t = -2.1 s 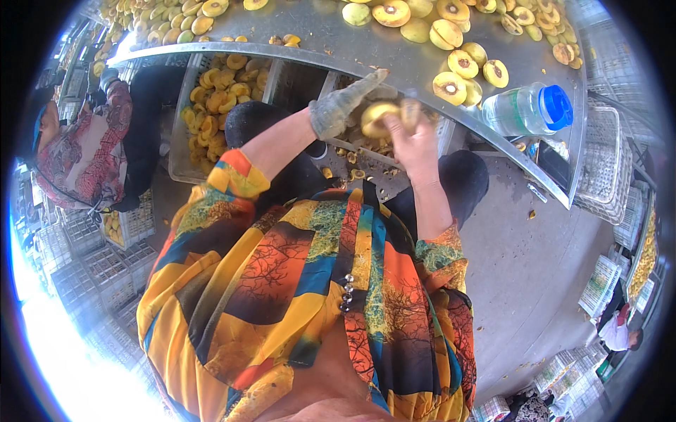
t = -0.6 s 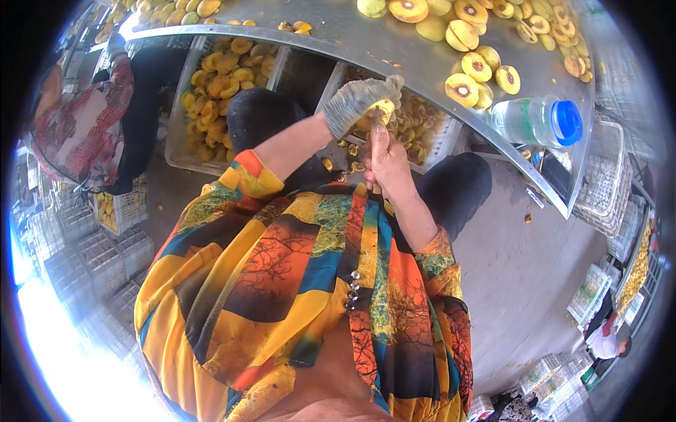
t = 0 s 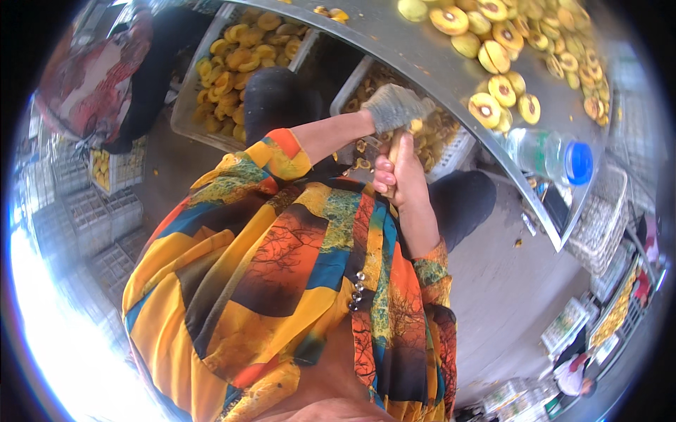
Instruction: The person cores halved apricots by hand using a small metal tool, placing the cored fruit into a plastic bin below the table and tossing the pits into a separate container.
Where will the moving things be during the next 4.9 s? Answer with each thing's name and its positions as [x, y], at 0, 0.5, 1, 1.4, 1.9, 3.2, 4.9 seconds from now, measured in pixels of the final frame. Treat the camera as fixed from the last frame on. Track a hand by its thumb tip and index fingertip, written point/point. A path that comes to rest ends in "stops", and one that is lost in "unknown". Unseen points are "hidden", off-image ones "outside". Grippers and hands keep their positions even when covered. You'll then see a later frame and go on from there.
wooden-handled coring tool: [396, 146] [393, 151] [387, 121] [385, 133] [421, 150] [429, 152] [398, 157]
apricot half: [415, 123] [414, 130] [323, 49] hidden hidden hidden hidden
apricot half: [485, 110] [485, 110] [485, 110] [485, 110] [488, 91] [423, 139] [419, 138]
left hand: [416, 114]/[418, 110] [420, 120]/[419, 120] [321, 22]/[325, 30] [412, 45]/[415, 43] [486, 78]/[483, 73] [414, 112]/[434, 109] [431, 113]/[433, 118]
right hand: [409, 133]/[384, 150] [408, 135]/[382, 151] [398, 116]/[375, 135] [372, 136]/[376, 148] [400, 151]/[411, 160] [425, 155]/[424, 158] [412, 145]/[387, 162]

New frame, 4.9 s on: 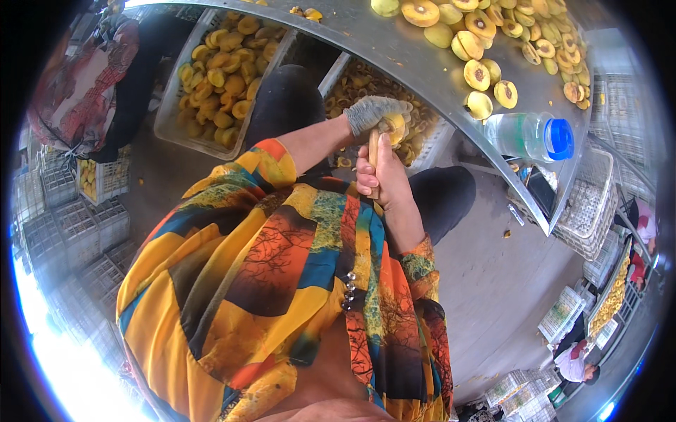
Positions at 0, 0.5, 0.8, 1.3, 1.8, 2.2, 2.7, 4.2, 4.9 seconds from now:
wooden-handled coring tool: [374, 148] [367, 136] [376, 137] [386, 140] [395, 117] [387, 126] [384, 115] [362, 144] [363, 114]
apricot half: [394, 127] [245, 59] hidden hidden hidden hidden hidden hidden hidden
apricot half: outside outside outside outside [390, 99] [391, 109] [392, 102] [380, 127] [257, 65]
left hand: [405, 103]/[408, 108] [249, 31]/[252, 32] [367, 5]/outside [386, 9]/[386, 10] [388, 75]/[394, 68] [393, 100]/[398, 90] [400, 77]/[399, 80] [385, 117]/[390, 114] [252, 45]/[265, 52]
right hand: [387, 135]/[364, 153] [352, 139]/[356, 150] [360, 147]/[367, 152] [384, 140]/[379, 151] [391, 120]/[393, 129] [383, 128]/[382, 134] [381, 119]/[371, 134] [373, 131]/[349, 150] [362, 113]/[348, 131]

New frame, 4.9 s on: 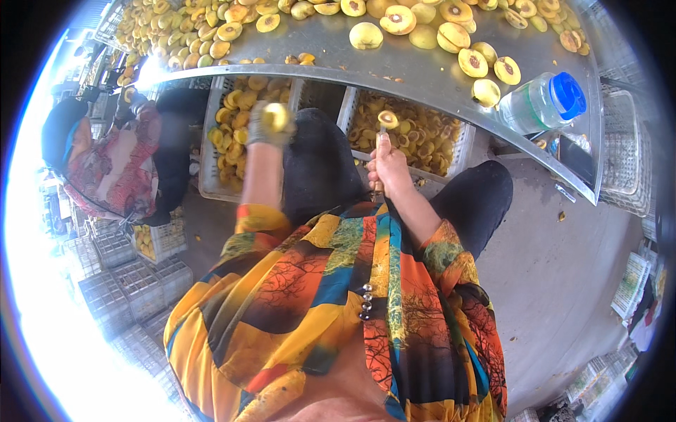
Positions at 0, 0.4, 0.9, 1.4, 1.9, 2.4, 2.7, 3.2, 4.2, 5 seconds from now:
wooden-handled coring tool: [382, 137] [390, 149] [415, 138] [404, 131] [391, 149] [383, 163] [389, 150] [382, 174] [378, 179] [370, 168]
apricot half: [365, 36] [365, 36] [380, 57] [393, 116] [386, 136] [382, 148] [384, 135] [395, 139] [397, 148] [385, 143]
left hand: [265, 100]/[279, 103] [323, 31]/[314, 24] [367, 39]/[383, 40] [386, 94]/[397, 91] [389, 106]/[397, 112] [387, 119]/[397, 121] [383, 96]/[396, 112] [403, 119]/[394, 121] [395, 122]/[403, 125] [379, 113]/[387, 119]
right hand: [381, 137]/[374, 157] [377, 155]/[388, 164] [413, 143]/[409, 152] [401, 137]/[405, 152] [387, 155]/[391, 167] [380, 162]/[381, 180] [387, 152]/[388, 173] [385, 149]/[374, 176] [382, 158]/[371, 180] [373, 153]/[364, 178]

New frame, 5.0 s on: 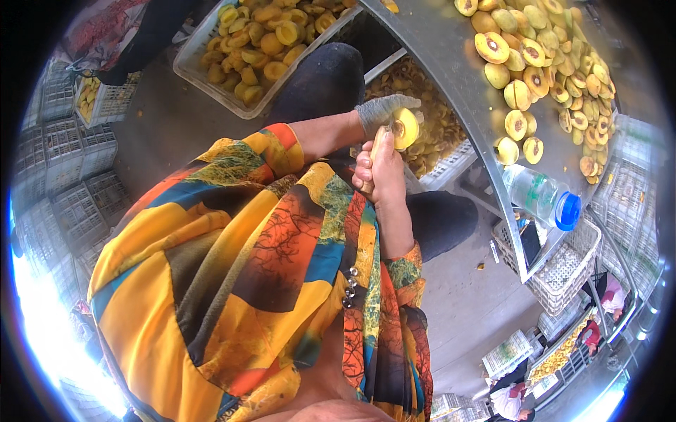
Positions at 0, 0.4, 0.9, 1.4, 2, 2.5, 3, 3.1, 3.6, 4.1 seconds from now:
wooden-handled coring tool: [379, 142] [403, 135] [401, 139] [414, 175] [444, 149] [430, 153] [428, 150] [424, 150] [410, 158] [399, 149]
apricot half: [404, 128] [378, 78] hidden hidden hidden hidden hidden hidden hidden hidden
apricot half: [506, 151] [506, 151] [506, 151] [483, 142] [443, 129] [431, 140] [434, 136] [430, 137] [427, 143] hidden
apricot half: [515, 124] [515, 124] [515, 124] [511, 114] [489, 113] stops
left hand: [418, 101]/[419, 109] [374, 41]/[374, 60] [441, 66]/[442, 62] [504, 157]/[512, 151] [465, 108]/[465, 112] [443, 142]/[466, 125] [449, 128]/[449, 122] [444, 131]/[446, 124] [447, 141]/[445, 138] [357, 7]/outside
right hand: [392, 132]/[367, 147] [403, 133]/[386, 143] [387, 141]/[391, 154] [405, 176]/[403, 185] [440, 153]/[433, 161] [419, 158]/[421, 169] [430, 152]/[409, 162] [427, 151]/[406, 162] [427, 152]/[397, 157] [387, 147]/[385, 157]

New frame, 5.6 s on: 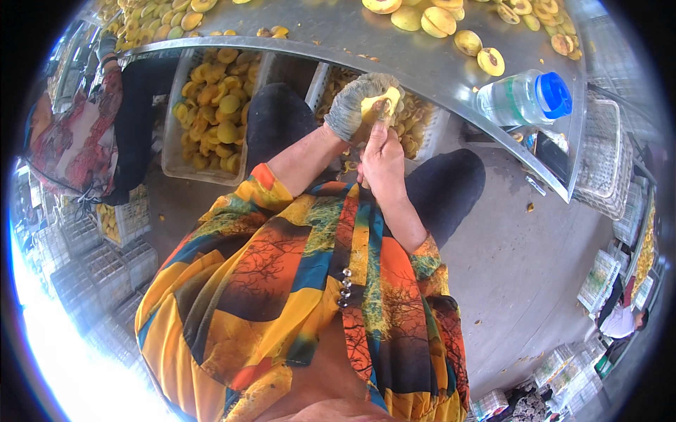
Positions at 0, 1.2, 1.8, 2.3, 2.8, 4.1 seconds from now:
wooden-handled coring tool: [382, 119] [366, 143] [360, 133] [386, 143] [421, 105] [371, 123]
apricot half: [381, 3] [381, 3] [381, 3] outside [388, 91] [367, 105]
left hand: [382, 87]/[393, 84] [390, 114]/[386, 103] [236, 60]/[226, 49] [405, 6]/outside [372, 73]/[380, 60] [373, 67]/[383, 81]
right hand: [378, 121]/[370, 140] [373, 128]/[353, 148] [348, 140]/[355, 150] [372, 149]/[378, 160] [408, 99]/[395, 103] [372, 125]/[364, 146]

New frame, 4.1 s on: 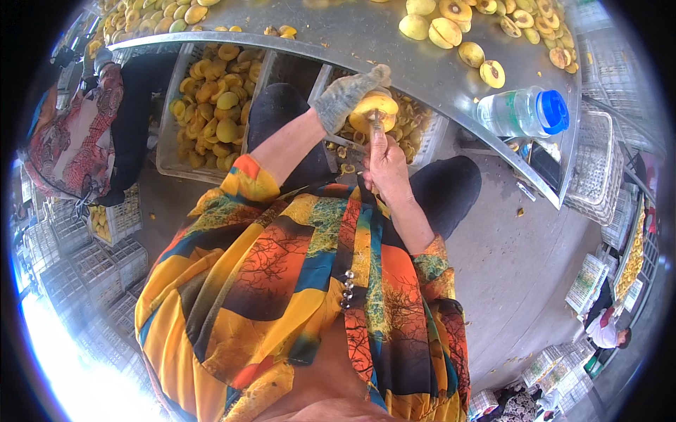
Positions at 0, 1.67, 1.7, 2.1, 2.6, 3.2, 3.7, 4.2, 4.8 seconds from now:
wooden-handled coring tool: [376, 129] [354, 142] [356, 144] [394, 144] [393, 103] [388, 122] [399, 118] [390, 120] [383, 128]
apricot half: [414, 27] [414, 27] [414, 27] [417, 25] [388, 88] [394, 106] [367, 108] [372, 105] [383, 113]
left hand: [383, 75]/[389, 88] [322, 23]/[323, 16] [354, 19]/[357, 11] [419, 31]/[409, 21] [385, 74]/[387, 67] [392, 81]/[393, 81] [382, 74]/[387, 90] [362, 73]/[370, 78] [378, 96]/[380, 93]
right hand: [378, 131]/[369, 151] [346, 155]/[353, 159] [345, 155]/[352, 160] [381, 148]/[384, 157] [389, 110]/[389, 125] [380, 125]/[383, 138] [380, 124]/[395, 126] [380, 117]/[376, 133] [379, 130]/[380, 143]

